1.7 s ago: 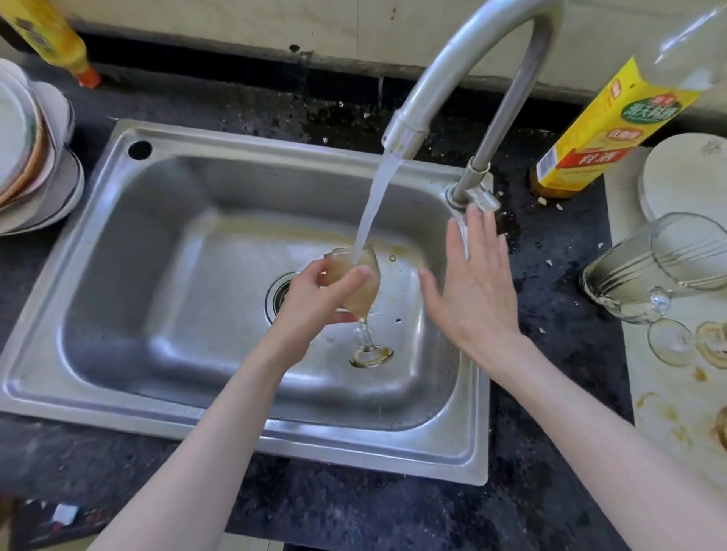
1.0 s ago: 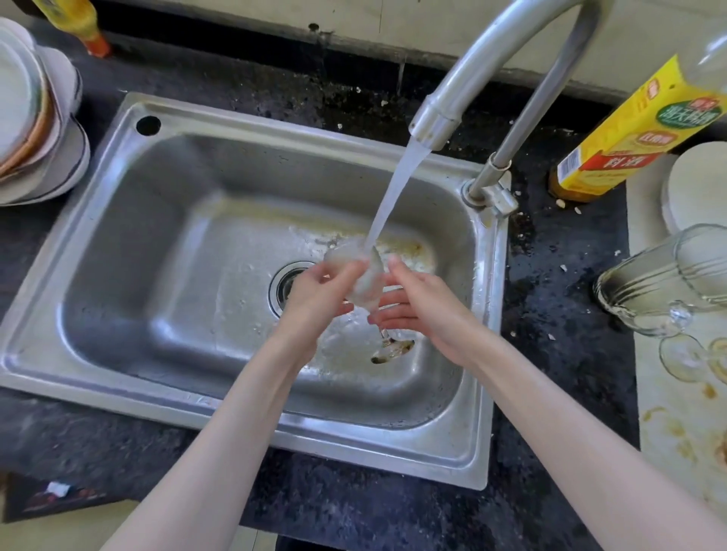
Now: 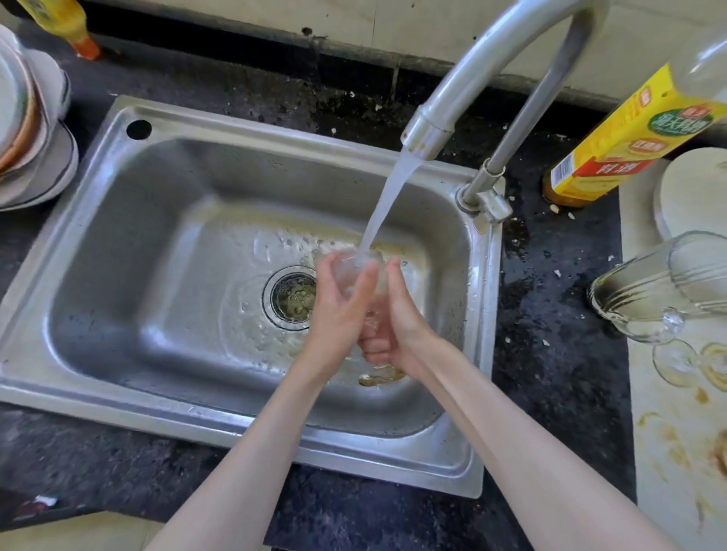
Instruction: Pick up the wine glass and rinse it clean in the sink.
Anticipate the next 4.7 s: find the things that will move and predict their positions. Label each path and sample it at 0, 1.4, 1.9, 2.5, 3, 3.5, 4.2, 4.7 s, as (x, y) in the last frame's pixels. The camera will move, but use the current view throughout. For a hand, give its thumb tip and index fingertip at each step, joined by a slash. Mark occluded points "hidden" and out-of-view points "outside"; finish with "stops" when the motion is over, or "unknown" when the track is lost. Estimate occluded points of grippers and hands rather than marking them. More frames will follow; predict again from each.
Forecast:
small clear wine glass: (366, 293) (373, 270) (375, 280) (388, 286) (373, 286) (360, 279) (375, 291) (370, 286)
left hand: (374, 258)/(355, 249) (346, 279)/(352, 240) (367, 305)/(387, 291) (373, 317)/(395, 311) (370, 315)/(356, 308) (356, 303)/(342, 289) (364, 324)/(376, 322) (378, 305)/(363, 303)
right hand: (394, 252)/(341, 314) (403, 229)/(355, 264) (398, 211)/(364, 269) (385, 227)/(369, 278) (363, 234)/(349, 286) (360, 238)/(341, 263) (367, 236)/(341, 284) (369, 231)/(333, 279)

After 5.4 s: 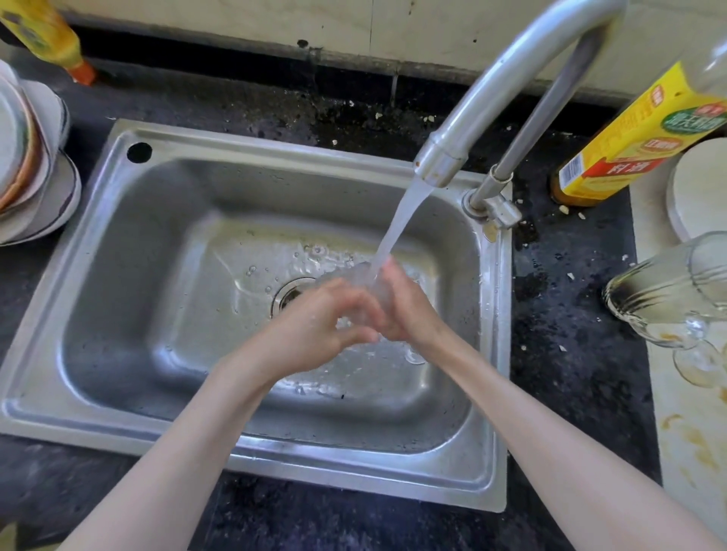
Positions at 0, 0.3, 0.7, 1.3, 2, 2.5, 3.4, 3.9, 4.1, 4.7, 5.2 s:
small clear wine glass: (373, 298) (368, 295) (382, 302) (377, 306) (317, 284) (319, 289) (307, 259) (321, 248) (335, 251) (359, 263) (362, 283)
left hand: (381, 335)/(382, 326) (372, 319)/(358, 313) (367, 330)/(368, 324) (365, 298)/(357, 301) (281, 277)/(298, 281) (283, 276)/(286, 288) (306, 219)/(297, 221) (333, 206)/(312, 206) (342, 210)/(337, 220) (371, 221)/(373, 219) (372, 237)/(377, 241)
right hand: (372, 251)/(347, 288) (373, 264)/(357, 290) (390, 256)/(354, 293) (393, 261)/(346, 286) (370, 266)/(350, 272) (362, 268)/(369, 288) (340, 294)/(358, 305) (323, 282)/(348, 315) (332, 304)/(376, 311) (347, 289)/(371, 323) (379, 263)/(360, 311)

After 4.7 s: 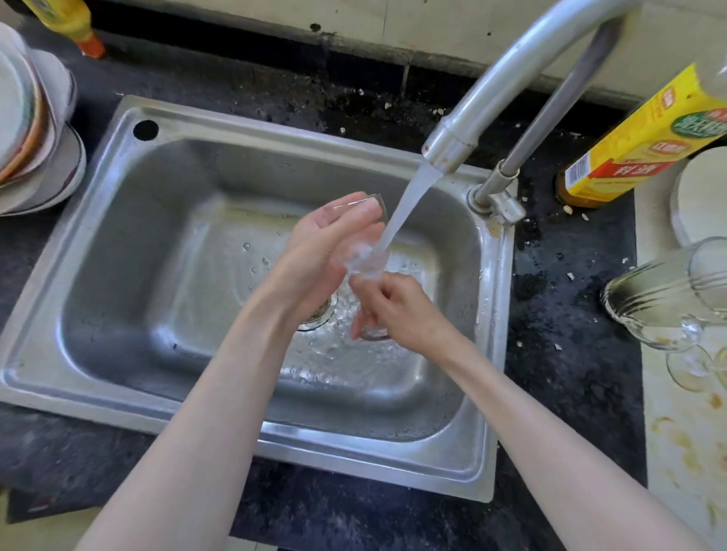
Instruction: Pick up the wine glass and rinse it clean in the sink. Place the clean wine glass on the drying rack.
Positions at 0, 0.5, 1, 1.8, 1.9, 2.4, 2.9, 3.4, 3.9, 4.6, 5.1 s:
small clear wine glass: (361, 250) (365, 271) (376, 265) (382, 276) (383, 274) (396, 271) (406, 235) (418, 226) (441, 289) (572, 519) hidden
metal faucet handle: (508, 208) (508, 208) (508, 208) (508, 208) (508, 208) (519, 208) (521, 196) (518, 203) stops
left hand: (376, 208)/(377, 208) (376, 225)/(381, 230) (404, 231)/(392, 231) (418, 288)/(385, 234) (414, 287)/(385, 235) (420, 285)/(395, 232) (429, 253)/(392, 190) (435, 230)/(380, 182) (419, 324)/(387, 268) (398, 434)/(414, 352) unknown
right hand: (348, 277)/(371, 311) (381, 251)/(361, 298) (404, 229)/(346, 292) (457, 253)/(449, 245) (476, 245)/(467, 236) (511, 228)/(504, 219) (556, 191)/(529, 187) (440, 267)/(415, 295) (464, 244)/(451, 250) (576, 445)/(557, 426) unknown

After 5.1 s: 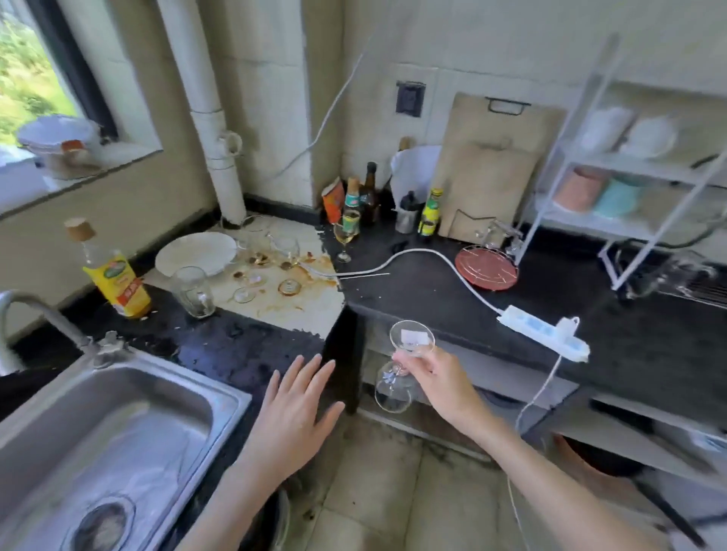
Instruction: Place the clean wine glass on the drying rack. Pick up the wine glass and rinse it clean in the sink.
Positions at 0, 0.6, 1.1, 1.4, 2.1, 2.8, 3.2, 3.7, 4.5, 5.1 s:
small clear wine glass: (398, 377) outside outside outside outside outside outside hidden hidden hidden
left hand: (346, 403)/(335, 354) outside/(718, 475) outside outside outside outside outside (711, 401)/(645, 378) (441, 332)/(381, 320) (349, 258)/(314, 254)
right hand: (396, 356)/(390, 365) outside outside outside outside outside outside outside/(687, 360) (435, 298)/(408, 274) (358, 241)/(353, 224)

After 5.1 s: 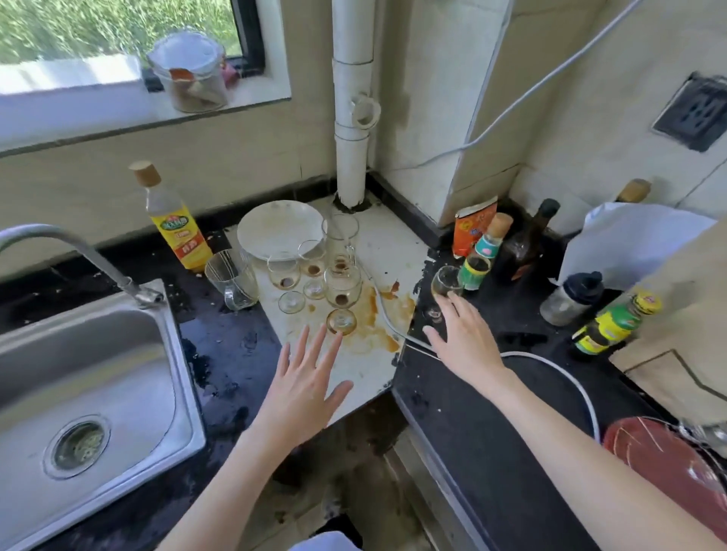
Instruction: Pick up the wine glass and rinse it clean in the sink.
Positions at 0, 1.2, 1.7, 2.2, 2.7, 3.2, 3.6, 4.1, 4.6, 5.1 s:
small clear wine glass: (445, 286) (268, 370) (79, 439) (78, 400) (66, 384) (92, 390) (94, 392) (106, 408) (114, 396) (85, 398)
metal faucet handle: (150, 298) (150, 298) (150, 298) (140, 293) (143, 294) (134, 298) stops
left hand: (351, 382)/(339, 320) (273, 407)/(238, 355) (68, 446)/(39, 429) (57, 385)/(55, 394) (36, 365)/(62, 375) (73, 374)/(80, 379) (86, 392)/(59, 378) (65, 391)/(93, 393) (65, 397)/(63, 390) (47, 385)/(37, 379)
right hand: (427, 322)/(439, 290) (246, 388)/(244, 341) (41, 400)/(70, 375) (121, 300)/(132, 287) (136, 333)/(137, 313) (141, 342)/(142, 318) (87, 372)/(86, 370) (87, 386)/(94, 398) (80, 371)/(72, 403) (67, 374)/(73, 398)

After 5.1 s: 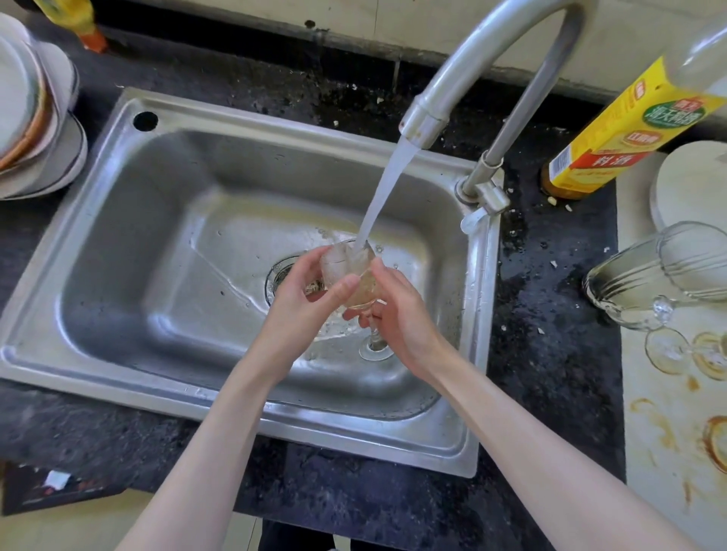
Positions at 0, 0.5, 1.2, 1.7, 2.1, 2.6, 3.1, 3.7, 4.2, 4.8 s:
small clear wine glass: (356, 284) (345, 323) (356, 284) (353, 286) (339, 272) (355, 281) (362, 279) (366, 278) (380, 274) (374, 268)
left hand: (366, 275)/(345, 245) (346, 297)/(352, 309) (350, 278)/(340, 243) (378, 269)/(354, 250) (371, 255)/(356, 249) (375, 237)/(363, 232) (380, 238)/(365, 233) (366, 238)/(355, 229) (369, 271)/(380, 269) (374, 299)/(387, 292)
right hand: (371, 256)/(347, 275) (351, 306)/(347, 334) (374, 249)/(338, 267) (377, 259)/(334, 287) (370, 256)/(334, 279) (391, 249)/(343, 293) (399, 249)/(352, 291) (400, 244)/(353, 295) (400, 232)/(363, 270) (381, 229)/(370, 257)

